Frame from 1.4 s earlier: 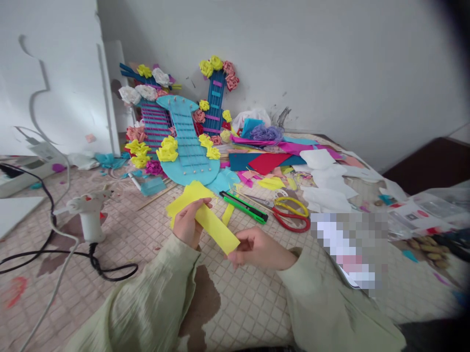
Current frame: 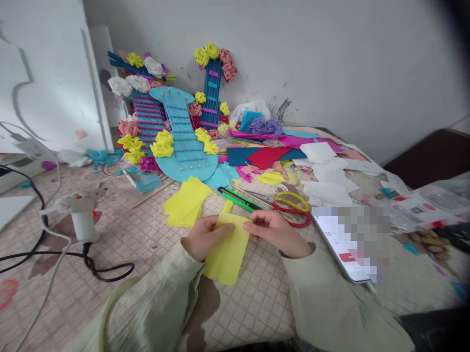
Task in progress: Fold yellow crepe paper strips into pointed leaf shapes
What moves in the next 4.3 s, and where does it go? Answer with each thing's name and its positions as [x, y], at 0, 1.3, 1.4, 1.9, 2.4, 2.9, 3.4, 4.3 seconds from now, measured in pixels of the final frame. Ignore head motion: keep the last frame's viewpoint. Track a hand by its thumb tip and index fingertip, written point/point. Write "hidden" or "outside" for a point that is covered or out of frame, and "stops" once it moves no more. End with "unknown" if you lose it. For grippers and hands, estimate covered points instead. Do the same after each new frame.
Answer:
left hand: [236, 226]/[238, 226] [234, 223]/[234, 227] [233, 222]/[234, 228] [235, 222]/[233, 229] [237, 226]/[232, 216] [238, 230]/[233, 232] [240, 230]/[236, 237] [239, 233]/[235, 240]
right hand: [244, 226]/[248, 232] [243, 222]/[237, 223] [241, 224]/[234, 224] stops

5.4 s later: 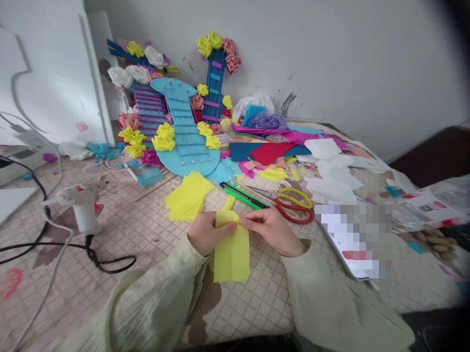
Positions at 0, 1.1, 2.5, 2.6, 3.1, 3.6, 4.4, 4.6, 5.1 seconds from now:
yellow crepe paper strip: [231, 247] [234, 256] stops
left hand: [238, 224]/[234, 228] [225, 227]/[222, 229] [227, 239]/[233, 238] [227, 238]/[232, 236] [227, 238]/[232, 238] [227, 242]/[235, 237] [226, 243]/[236, 237] [227, 244]/[236, 238] [226, 241]/[231, 238]
right hand: [241, 221]/[237, 223] [239, 229]/[242, 233] [238, 231]/[235, 229] [238, 231]/[235, 229] [237, 231]/[235, 230] [237, 231]/[233, 228] [237, 230]/[232, 225] [238, 229]/[229, 227] [237, 230]/[227, 228]

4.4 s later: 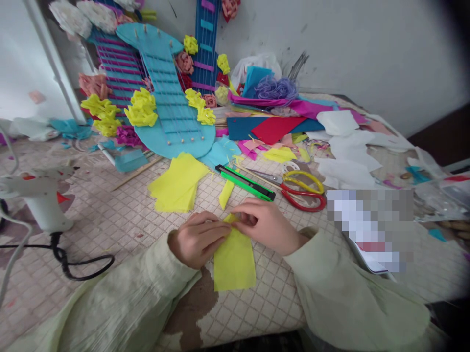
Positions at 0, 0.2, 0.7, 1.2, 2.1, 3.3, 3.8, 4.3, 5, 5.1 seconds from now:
yellow crepe paper strip: [234, 254] [234, 255] [234, 255] [234, 255] [233, 255] [234, 255] [234, 256] [234, 256] [233, 246] [232, 243]
left hand: [223, 238]/[234, 231] [223, 238]/[234, 232] [222, 236]/[228, 232] [222, 236]/[229, 232] [222, 236]/[229, 233] [224, 236]/[228, 234] [224, 236]/[224, 239] [223, 236]/[226, 237] [221, 228]/[220, 203] [220, 224]/[221, 209]
right hand: [235, 222]/[229, 216] [236, 221]/[226, 218] [235, 222]/[224, 219] [237, 222]/[224, 216] [236, 221]/[225, 215] [230, 223]/[225, 220] [230, 223]/[224, 220] [230, 223]/[224, 219] [236, 214]/[230, 203] [237, 213]/[231, 201]

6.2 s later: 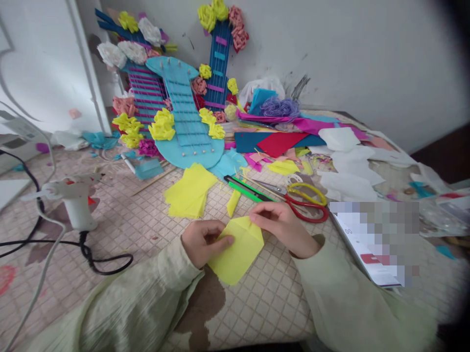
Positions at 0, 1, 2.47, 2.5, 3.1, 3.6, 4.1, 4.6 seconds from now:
yellow crepe paper strip: [236, 249] [237, 220] [236, 252] stops
left hand: [235, 240]/[229, 244] [230, 226]/[224, 227] [231, 239]/[235, 223] [231, 239]/[236, 222] [230, 239]/[237, 222] [230, 239]/[237, 222] [231, 235]/[237, 222] [233, 228]/[235, 223]
right hand: [251, 216]/[251, 222] [261, 205]/[251, 202] [244, 226]/[240, 228] [244, 227]/[239, 229] [241, 231]/[237, 236] [242, 231]/[238, 237] [248, 234]/[237, 238] [247, 234]/[239, 241]

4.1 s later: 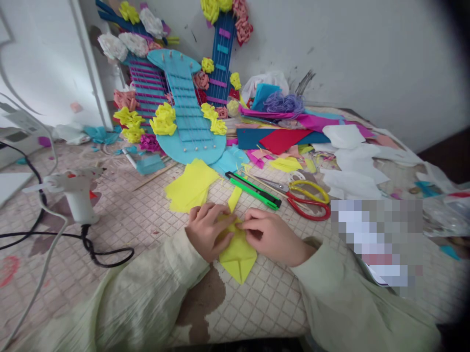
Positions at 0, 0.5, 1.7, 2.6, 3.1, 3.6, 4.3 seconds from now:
left hand: [231, 231]/[238, 219] [233, 224]/[236, 219] [235, 226]/[236, 220] [235, 226]/[236, 220] [234, 226]/[237, 220] [222, 221]/[222, 212] [221, 223]/[225, 214]
right hand: [248, 231]/[238, 235] [248, 231]/[240, 237] [245, 232]/[243, 237] [253, 234]/[255, 242] [259, 235]/[264, 245] [245, 220]/[240, 219] [240, 224]/[237, 223]

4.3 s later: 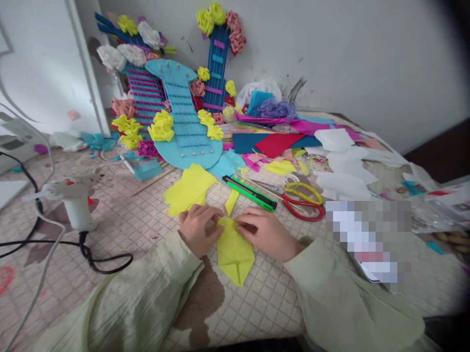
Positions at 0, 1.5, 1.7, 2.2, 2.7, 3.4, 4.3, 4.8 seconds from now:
yellow crepe paper strip: [235, 249] [231, 258] stops
left hand: [219, 226]/[223, 218] [222, 229]/[232, 222] [226, 233]/[233, 229] [225, 237]/[233, 234] [225, 236]/[232, 234] [224, 237]/[227, 239] [226, 247]/[229, 241] [226, 249]/[229, 240]

